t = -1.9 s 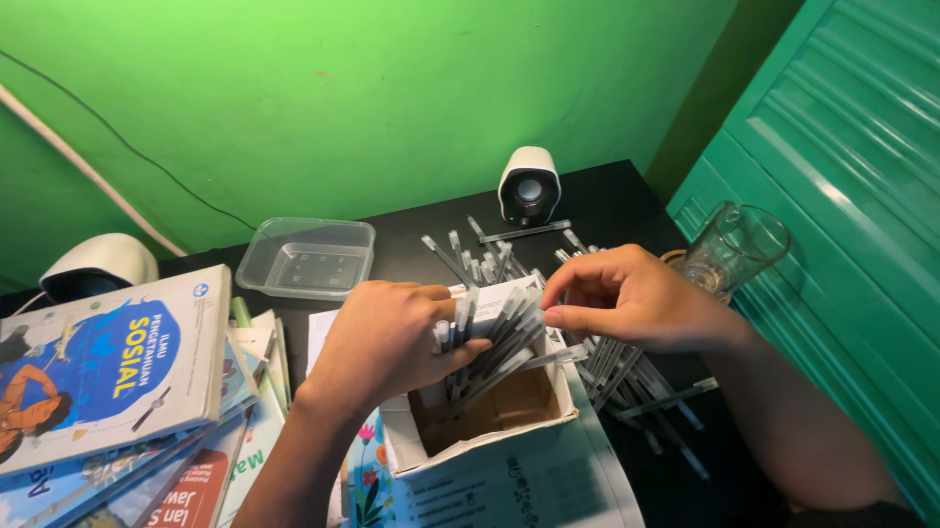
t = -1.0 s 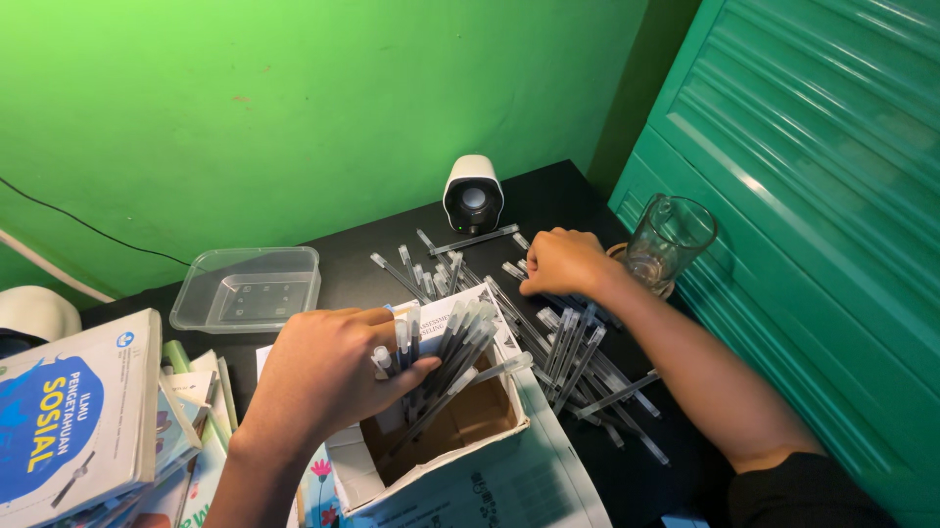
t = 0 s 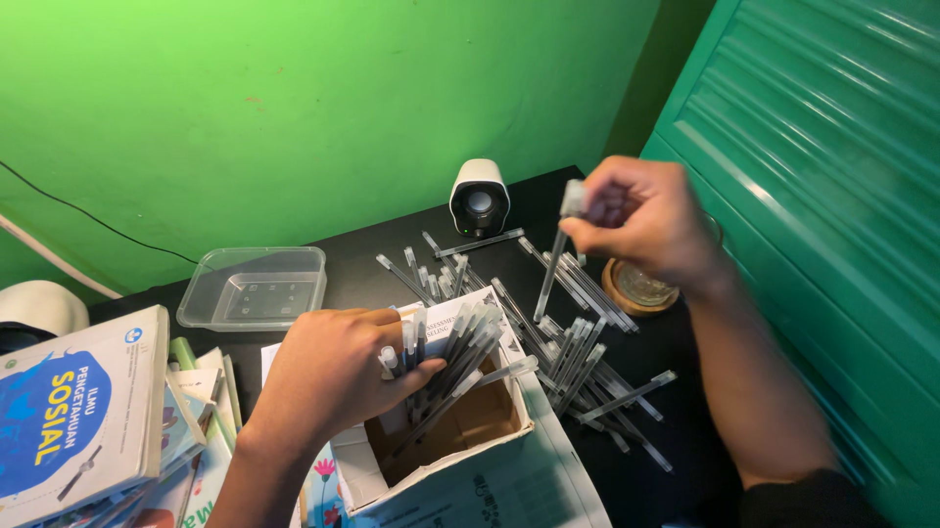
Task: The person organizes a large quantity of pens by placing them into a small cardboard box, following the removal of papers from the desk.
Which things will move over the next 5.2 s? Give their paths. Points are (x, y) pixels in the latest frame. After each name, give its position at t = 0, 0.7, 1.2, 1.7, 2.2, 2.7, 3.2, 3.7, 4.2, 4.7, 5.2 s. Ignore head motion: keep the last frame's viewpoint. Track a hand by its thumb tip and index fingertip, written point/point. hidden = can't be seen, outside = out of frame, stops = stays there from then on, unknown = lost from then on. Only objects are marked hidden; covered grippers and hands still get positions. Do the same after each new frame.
gray pen with clear cap: (554, 261) (507, 319) hidden hidden hidden hidden hidden hidden hidden hidden hidden
gray pen with clear cap: (573, 213) (534, 302) (557, 297) (503, 333) hidden hidden hidden hidden hidden hidden hidden
gray pen with clear cap: hidden hidden hidden hidden (556, 274) (557, 275) (563, 236) (528, 320) hidden hidden hidden
gray pen with clear cap: hidden hidden hidden hidden hidden hidden hidden hidden hidden (586, 309) (558, 271)
right hand: (569, 229)/(579, 211) (518, 314)/(529, 299) (565, 297)/(566, 285) (515, 338)/(519, 326) (530, 272)/(543, 266) (538, 260)/(552, 259) (570, 221)/(575, 216) (541, 317)/(538, 304) (533, 270)/(541, 271) (555, 287)/(566, 276) (560, 240)/(559, 231)

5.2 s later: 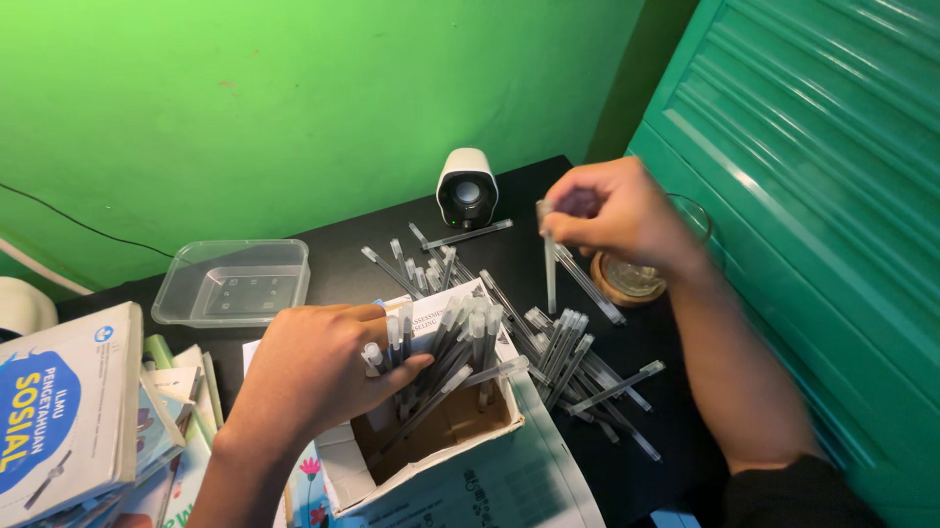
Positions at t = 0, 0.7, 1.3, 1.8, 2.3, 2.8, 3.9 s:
gray pen with clear cap: (549, 258) (502, 318) (489, 369) (489, 369) (489, 369) (489, 369) hidden
gray pen with clear cap: hidden hidden (592, 294) (583, 287) (567, 312) (570, 307) (533, 320)
right hand: (551, 226)/(550, 217) (529, 290)/(518, 281) (542, 289)/(541, 275) (568, 260)/(572, 247) (538, 297)/(538, 267) (534, 294)/(538, 285) (566, 309)/(555, 288)

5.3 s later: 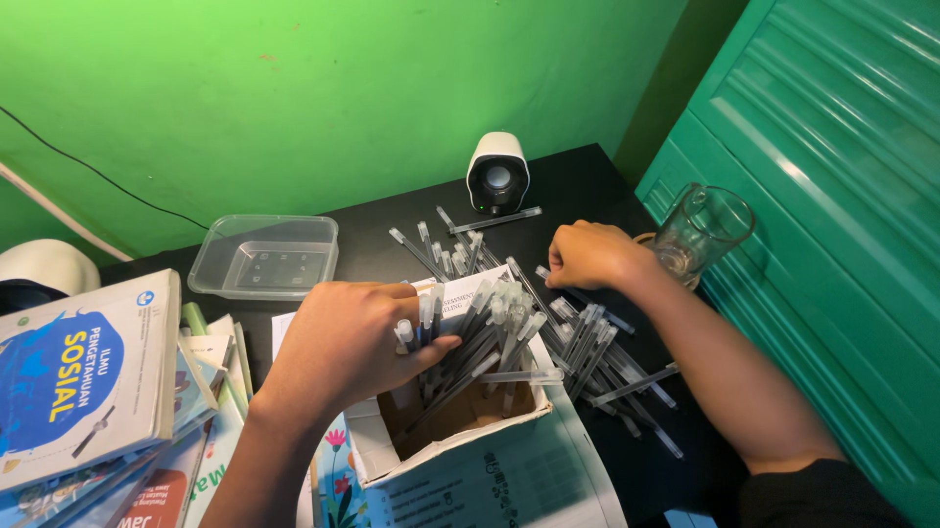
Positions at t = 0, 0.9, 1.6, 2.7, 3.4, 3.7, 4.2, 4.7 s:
gray pen with clear cap: (585, 299) (583, 318) (527, 356) (527, 356) (527, 356) hidden hidden hidden
gray pen with clear cap: hidden hidden hidden (534, 294) (621, 231) (616, 284) (510, 347) hidden
left hand: (456, 342)/(415, 330) (459, 342)/(428, 326) (457, 342)/(419, 330) (454, 343)/(418, 330) (456, 341)/(427, 325) (460, 340)/(427, 325) (459, 344)/(428, 326) (455, 343)/(436, 324)
right hand: (553, 286)/(566, 275) (608, 319)/(605, 285) (578, 300)/(597, 294) (524, 278)/(534, 276) (646, 194)/(648, 193) (649, 277)/(651, 259) (527, 332)/(539, 308) (516, 256)/(530, 249)

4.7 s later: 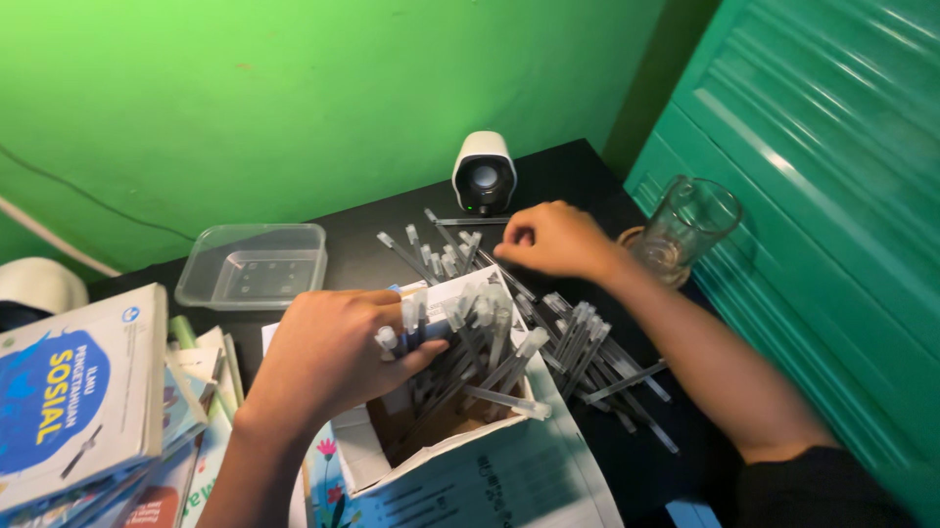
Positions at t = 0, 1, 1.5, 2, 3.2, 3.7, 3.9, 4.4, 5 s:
gray pen with clear cap: hidden (551, 233) (504, 329) (470, 397) stops
gray pen with clear cap: hidden (553, 232) (527, 314) (550, 260) (486, 390) stops
gray pen with clear cap: hidden hidden hidden hidden (541, 327) (540, 329) (539, 329) (559, 267) (532, 307)
left hand: (441, 346)/(422, 328) (443, 347)/(392, 339) (442, 345)/(407, 333) (439, 345)/(410, 333) (435, 348)/(428, 317) (431, 347)/(428, 316) (431, 346)/(424, 315) (432, 343)/(418, 321) (436, 345)/(410, 333)
right hand: (502, 256)/(515, 248) (596, 243)/(593, 235) (572, 301)/(552, 292) (596, 275)/(585, 256) (529, 312)/(552, 300) (532, 315)/(545, 303) (531, 313)/(543, 304) (569, 238)/(562, 230) (563, 294)/(552, 273)

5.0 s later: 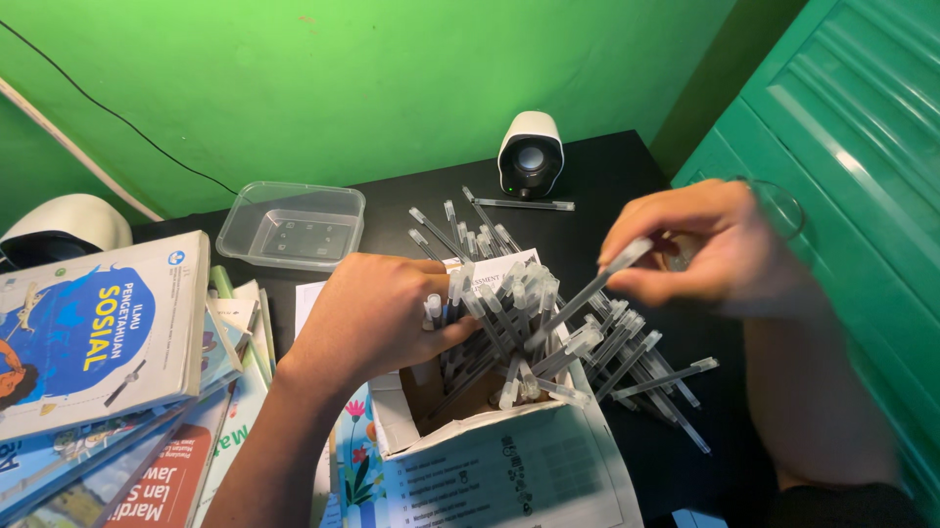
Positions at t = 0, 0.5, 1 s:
gray pen with clear cap: (585, 296) (568, 306) (540, 338)
right hand: (620, 287)/(610, 264) (588, 304)/(580, 286) (558, 342)/(555, 322)

